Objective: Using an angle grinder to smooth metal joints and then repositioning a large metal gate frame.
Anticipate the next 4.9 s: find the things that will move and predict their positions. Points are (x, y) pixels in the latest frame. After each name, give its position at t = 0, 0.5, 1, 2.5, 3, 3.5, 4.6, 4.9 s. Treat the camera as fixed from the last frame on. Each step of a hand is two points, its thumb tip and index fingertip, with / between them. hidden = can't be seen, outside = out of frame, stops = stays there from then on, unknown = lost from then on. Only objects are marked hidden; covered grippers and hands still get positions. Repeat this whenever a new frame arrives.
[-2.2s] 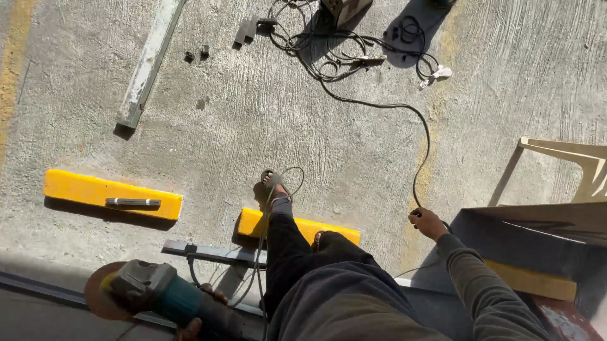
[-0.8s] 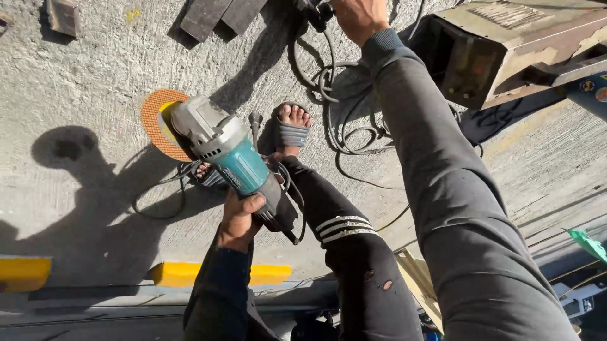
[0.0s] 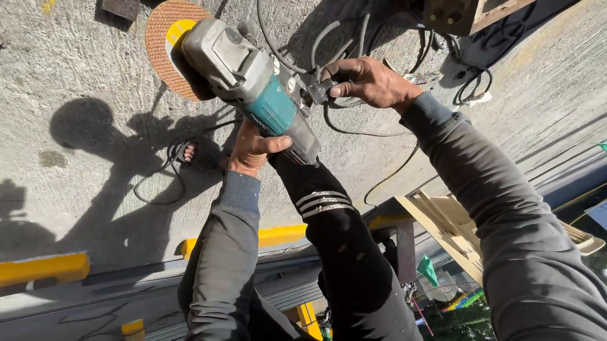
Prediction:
teal angle grinder: (261, 98) (218, 95) (137, 183) hidden outside outside outside outside
extension cord with socket block: (313, 90) (270, 63) (291, 115) outside hidden hidden outside outside
left hand: (293, 141)/(269, 92) (261, 140)/(247, 89) (184, 239)/(172, 199) unknown
right hand: (327, 90)/(318, 78) (347, 46)/(342, 42) (287, 103)/(296, 104) outside unknown

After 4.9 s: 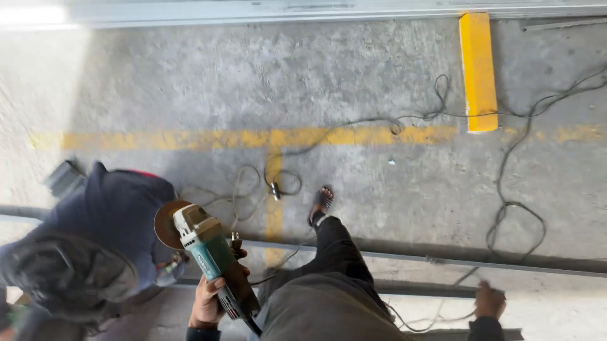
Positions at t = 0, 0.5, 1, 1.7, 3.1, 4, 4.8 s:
teal angle grinder: (209, 254) (201, 57) outside outside outside outside outside
extension cord with socket block: (441, 319) (448, 73) (392, 114) outside outside outside outside
left hand: (220, 280)/(235, 252) (215, 79)/(229, 70) outside outside outside outside outside
right hand: (478, 276)/(472, 290) (502, 107)/(492, 114) (446, 23)/(438, 28) outside outside outside outside

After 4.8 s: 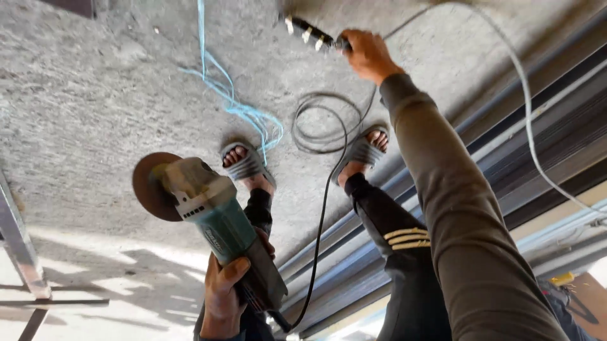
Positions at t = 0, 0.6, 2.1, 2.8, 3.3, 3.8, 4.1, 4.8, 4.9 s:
teal angle grinder: (218, 227) (228, 213) outside outside outside outside outside outside outside
left hand: (245, 256)/(260, 232) (252, 240)/(260, 218) outside outside unknown
right hand: (348, 38)/(345, 38) (334, 42)/(336, 35) outside/(266, 322) outside outside outside outside outside outside

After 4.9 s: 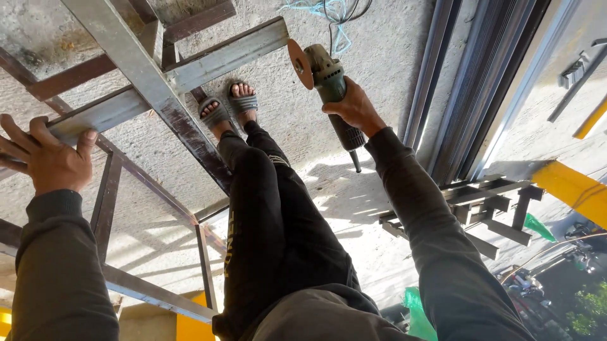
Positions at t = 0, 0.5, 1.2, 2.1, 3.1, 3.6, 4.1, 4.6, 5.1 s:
teal angle grinder: (331, 91) (331, 81) (332, 84) (332, 71) (331, 70) (332, 68) (332, 67) stops
right hand: (323, 111)/(331, 90) (322, 104)/(329, 81) (323, 105)/(330, 84) (323, 95)/(331, 72) (322, 93)/(329, 71) stops

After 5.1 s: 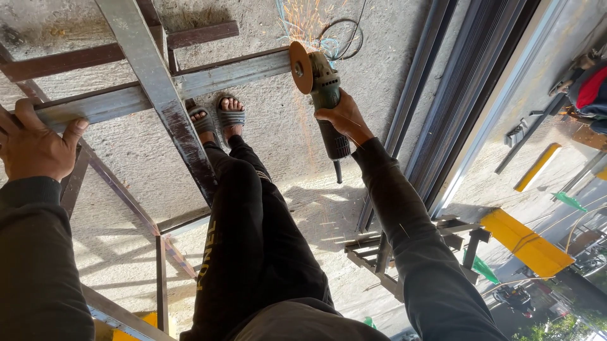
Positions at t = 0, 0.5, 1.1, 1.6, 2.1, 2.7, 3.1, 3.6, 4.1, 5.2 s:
teal angle grinder: (325, 96) (323, 93) (325, 90) (324, 92) (324, 87) (325, 91) (323, 81) (321, 72) (323, 75) (325, 87)
right hand: (315, 116)/(322, 100) (314, 113)/(321, 98) (313, 110)/(321, 94) (314, 111)/(320, 96) (313, 108)/(321, 92) (315, 112)/(322, 96) (312, 102)/(320, 88) (311, 94)/(318, 80) (315, 99)/(321, 86) (315, 111)/(323, 97)

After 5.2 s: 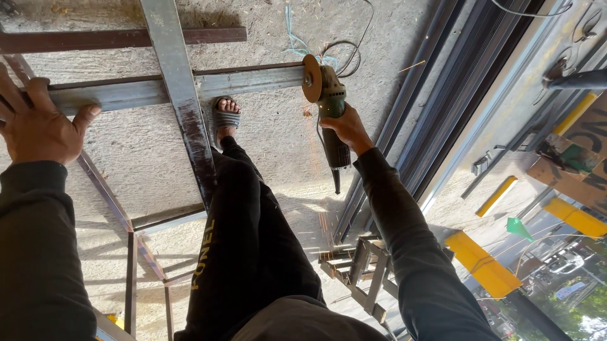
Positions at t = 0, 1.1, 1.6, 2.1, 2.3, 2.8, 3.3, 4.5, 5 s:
teal angle grinder: (331, 105) (326, 118) (326, 118) (325, 119) (326, 118) (330, 134) (321, 119) (353, 142) (385, 108)
left hand: (96, 104)/(41, 85) (90, 105)/(37, 84) (90, 104)/(36, 86) (91, 106)/(37, 85) (93, 106)/(37, 81) (85, 110)/(20, 79) (88, 111)/(22, 81) (92, 100)/(47, 73) (223, 166)/(178, 157)
right hand: (320, 126)/(327, 114) (316, 134)/(324, 121) (315, 136)/(322, 122) (315, 137)/(323, 123) (317, 134)/(325, 120) (320, 149)/(327, 136) (312, 135)/(320, 118) (343, 154)/(349, 143) (376, 115)/(382, 107)

